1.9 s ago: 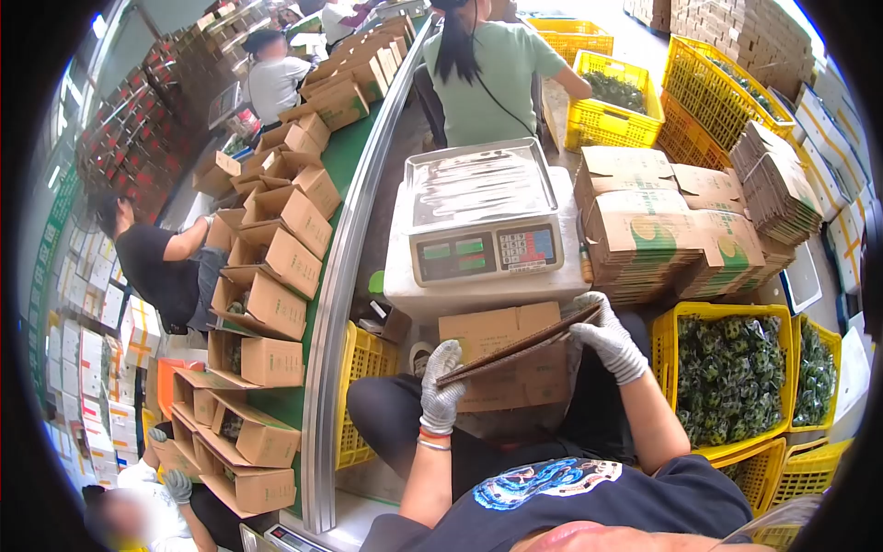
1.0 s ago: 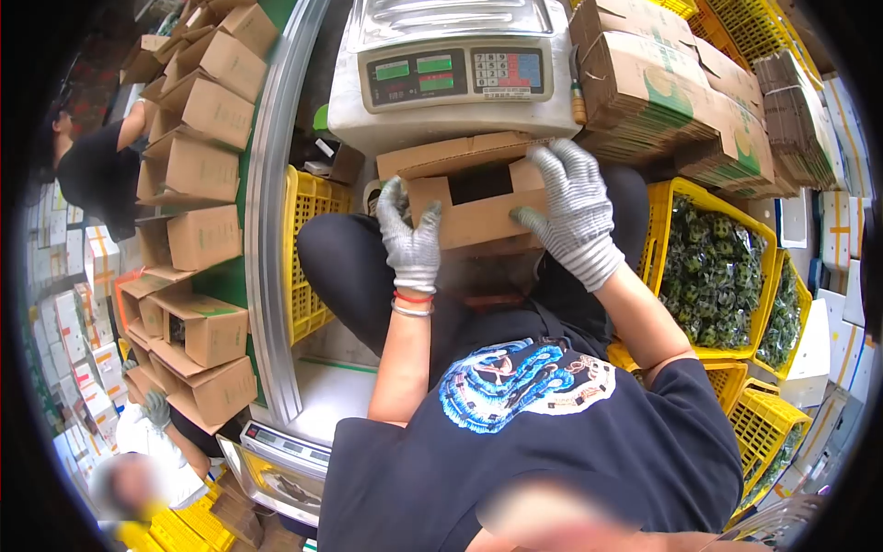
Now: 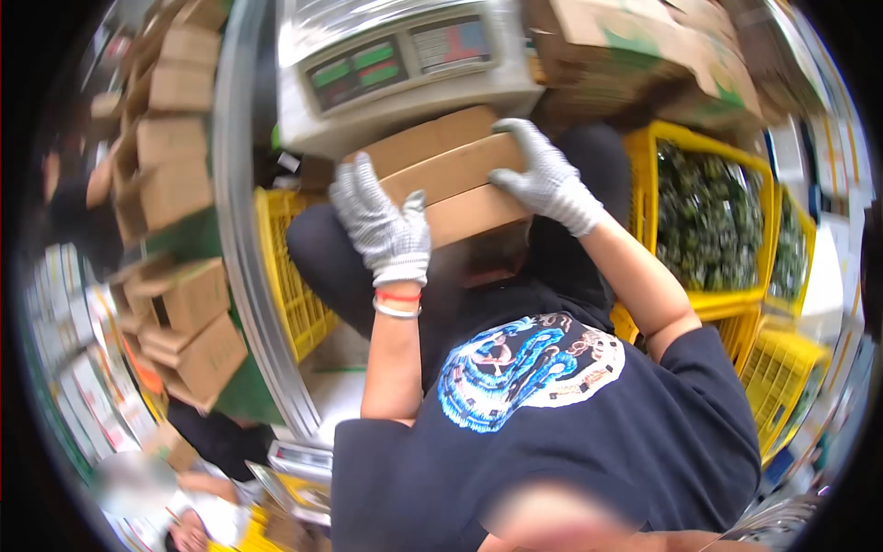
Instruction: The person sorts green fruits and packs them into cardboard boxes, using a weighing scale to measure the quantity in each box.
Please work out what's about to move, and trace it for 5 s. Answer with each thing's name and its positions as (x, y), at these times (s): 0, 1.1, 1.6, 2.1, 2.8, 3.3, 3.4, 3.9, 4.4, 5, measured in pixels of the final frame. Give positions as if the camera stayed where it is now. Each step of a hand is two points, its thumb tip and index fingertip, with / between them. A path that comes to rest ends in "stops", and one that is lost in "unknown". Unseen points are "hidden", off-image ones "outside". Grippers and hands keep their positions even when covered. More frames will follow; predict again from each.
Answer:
cardboard box with green print: (453, 190) (687, 170) (698, 259) (688, 277) (683, 267) (687, 274) (687, 274) (684, 276) (694, 286) (664, 255)
plastic-wrapped green fruit: hidden hidden (673, 320) (750, 325) hidden hidden hidden hidden hidden hidden
plastic-wrapped green fruit: hidden hidden hidden hidden hidden hidden hidden (679, 342) (743, 326) (690, 215)
left hand: (407, 191)/(366, 155) (687, 164)/(673, 143) (705, 228)/(695, 227) (692, 238)/(689, 239) (686, 226)/(689, 231) (691, 231)/(693, 235) (692, 233)/(694, 237) (687, 236)/(685, 237) (699, 246)/(697, 252) (665, 218)/(667, 229)
right hand: (496, 172)/(500, 128) (665, 317)/(684, 317) (664, 329)/(677, 319) (742, 349)/(756, 329) (688, 321)/(691, 314) (690, 324)/(709, 312) (691, 322)/(708, 309) (676, 338)/(688, 338) (751, 351)/(758, 332) (720, 303)/(723, 308)

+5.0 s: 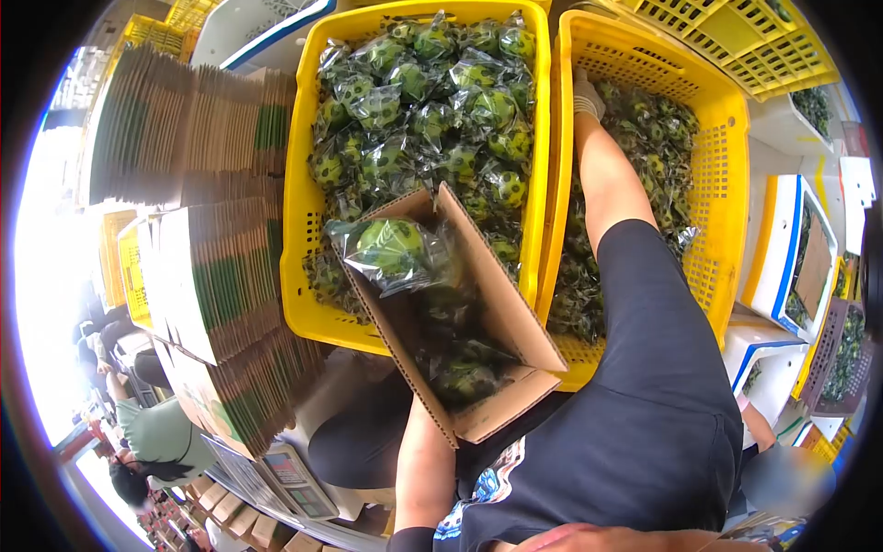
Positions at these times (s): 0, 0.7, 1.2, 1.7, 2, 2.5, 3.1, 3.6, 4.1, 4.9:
cardboard box with green print: (444, 315) (464, 297) (471, 287) (423, 294) (386, 300) (420, 317) (364, 321) (321, 468) (264, 471) (240, 502)
plastic-wrapped green fruit: (389, 251) (410, 234) (419, 228) (332, 282) (340, 333) hidden hidden hidden hidden hidden
plastic-wrapped green fruit: hidden hidden hidden hidden (633, 271) (407, 537) (408, 399) (351, 491) (264, 511) hidden
plastic-wrapped green fruit: hidden hidden hidden hidden hidden (357, 529) (609, 340) hidden hidden hidden
left hand: (386, 338)/(406, 314) (390, 324)/(406, 302) (386, 326)/(407, 299) (342, 378)/(343, 335) (333, 394)/(330, 347) (359, 404)/(369, 358) (325, 400)/(331, 363) (302, 499)/(284, 475) (320, 538)/(289, 521) outside/(256, 551)
right hand: (566, 79)/(576, 68) (589, 237)/(599, 209) (569, 229)/(559, 199) (579, 276)/(581, 237) (622, 291)/(630, 253) (438, 536)/(387, 545) (614, 336)/(629, 311) (480, 263)/(459, 228) (353, 520)/(316, 521) (237, 499)/(197, 495)

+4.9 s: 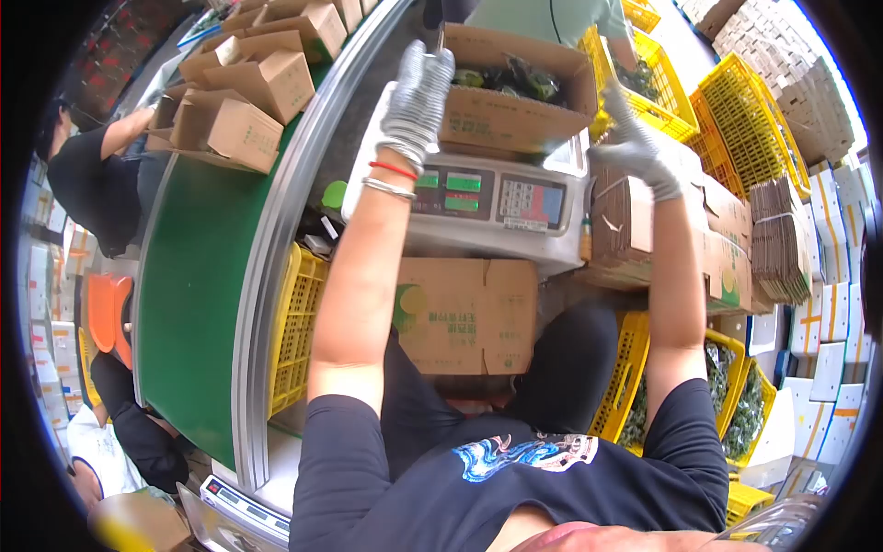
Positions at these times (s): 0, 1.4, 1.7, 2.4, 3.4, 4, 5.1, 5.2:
cardboard box with green print: (513, 94) (499, 105) stops
plastic-wrapped green fruit: hidden hidden hidden hidden (639, 357) (643, 123) hidden hidden
left hand: (446, 58)/(428, 44) (396, 129)/(384, 108) (404, 132)/(397, 113) (410, 134)/(399, 120) (408, 138)/(399, 119) (457, 135)/(448, 87) (407, 114)/(393, 83) (415, 108)/(398, 71)
right hand: (588, 149)/(611, 79) (627, 145)/(628, 112) (689, 368)/(686, 343) (637, 409)/(651, 396) (631, 369)/(645, 357) (633, 161)/(648, 107) (661, 440)/(677, 433) (681, 390)/(692, 373)

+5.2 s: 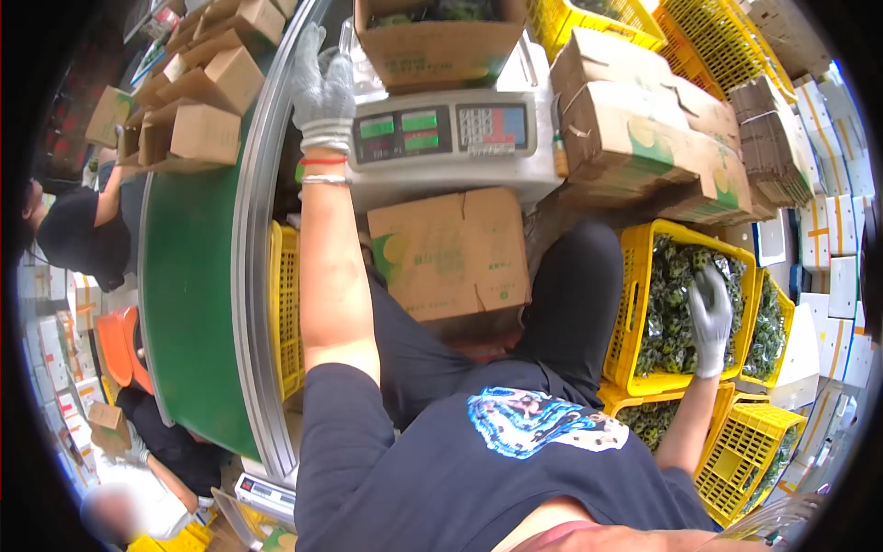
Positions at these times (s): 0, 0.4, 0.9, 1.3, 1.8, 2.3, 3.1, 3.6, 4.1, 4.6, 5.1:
cardboard box with green print: (439, 39) (439, 39) (435, 28) (403, 26) (202, 184) (186, 176) stops
cardboard box with green print: (448, 253) (448, 253) (448, 253) (448, 253) (448, 253) (448, 257) (464, 265) (463, 261) (451, 256) (458, 266) (491, 251)
left hand: (339, 55)/(317, 28) (376, 42)/(361, 5) (391, 13)/(395, 18) (311, 51)/(324, 38) (197, 195)/(162, 219) (235, 175)/(185, 185) (378, 258)/(378, 253) (465, 305)/(441, 265) (439, 273)/(403, 251) (427, 264)/(396, 235) (507, 269)/(500, 221)
right hand: (693, 299)/(702, 279) (436, 17)/(443, 13) (490, 47)/(486, 1) (461, 71)/outside (221, 230)/(235, 175) (465, 255)/(485, 217) (546, 233)/(559, 199) (496, 250)/(514, 184) (504, 285)/(505, 245) (517, 277)/(525, 234) (552, 269)/(579, 233)

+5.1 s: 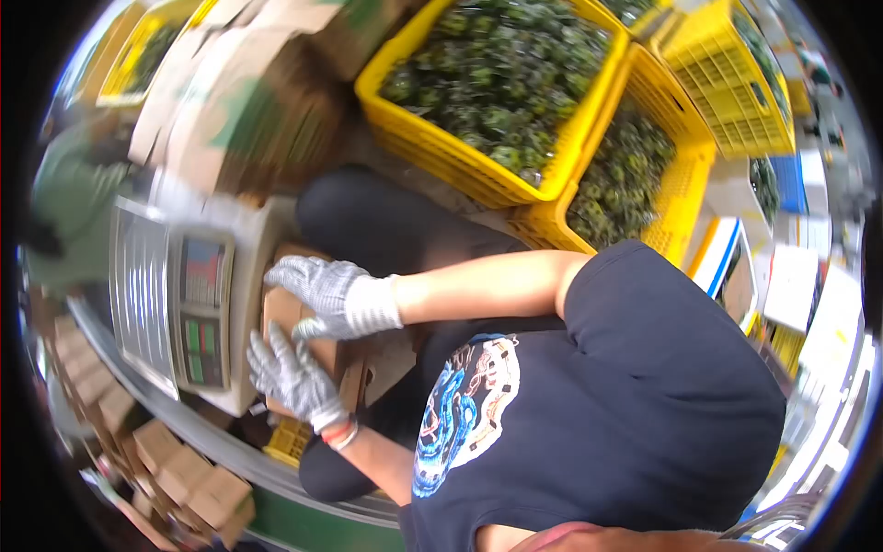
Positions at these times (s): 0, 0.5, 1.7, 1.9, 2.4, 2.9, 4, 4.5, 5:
cardboard box with green print: (301, 331) (214, 316) (484, 115) (464, 109) (491, 120) (492, 122) (506, 121) (436, 97) (484, 114)
plastic-wrapped green fruit: hidden hidden hidden hidden hidden (579, 174) (628, 121) (464, 118) (504, 141)
plastic-wrapped green fruit: hidden hidden hidden hidden hidden hidden (524, 84) (435, 63) (468, 82)
left hand: (308, 346)/(262, 336) (197, 372)/(166, 336) (464, 103)/(470, 93) (446, 108)/(462, 92) (467, 102)/(476, 89) (459, 109)/(469, 94) (443, 113)/(471, 92) (434, 112)/(469, 99) (418, 120)/(447, 101)
right hand: (305, 325)/(278, 274) (579, 205)/(595, 170) (610, 171)/(613, 146) (555, 212)/(568, 174) (599, 182)/(596, 179) (576, 194)/(583, 164) (657, 87)/(647, 44) (554, 192)/(564, 170) (691, 121)/(720, 103)

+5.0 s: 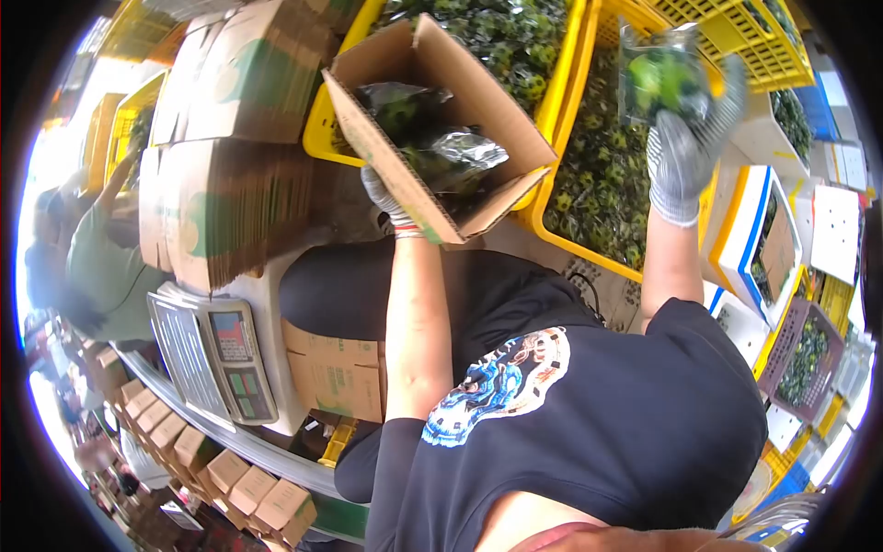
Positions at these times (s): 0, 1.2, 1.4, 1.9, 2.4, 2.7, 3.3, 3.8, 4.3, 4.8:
cardboard box with green print: (435, 131) (171, 393) stops
left hand: (358, 171)/(388, 135) (178, 444)/(168, 450) (190, 456)/(184, 460) (230, 474)/(228, 474) (242, 464)/(231, 466) (231, 464)/(224, 464) (231, 455)/(221, 456) (231, 458)/(221, 459) (224, 452)/(217, 455) (162, 406)/(159, 407)
right hand: (634, 104)/(677, 61) (190, 336)/(156, 324) (202, 326)/(175, 319) (376, 164)/(385, 141) (381, 178)/(395, 164) (419, 106)/(427, 79) (367, 149)/(369, 107) (372, 128)/(377, 86) (423, 96)/(410, 63) (452, 72)/(438, 54)

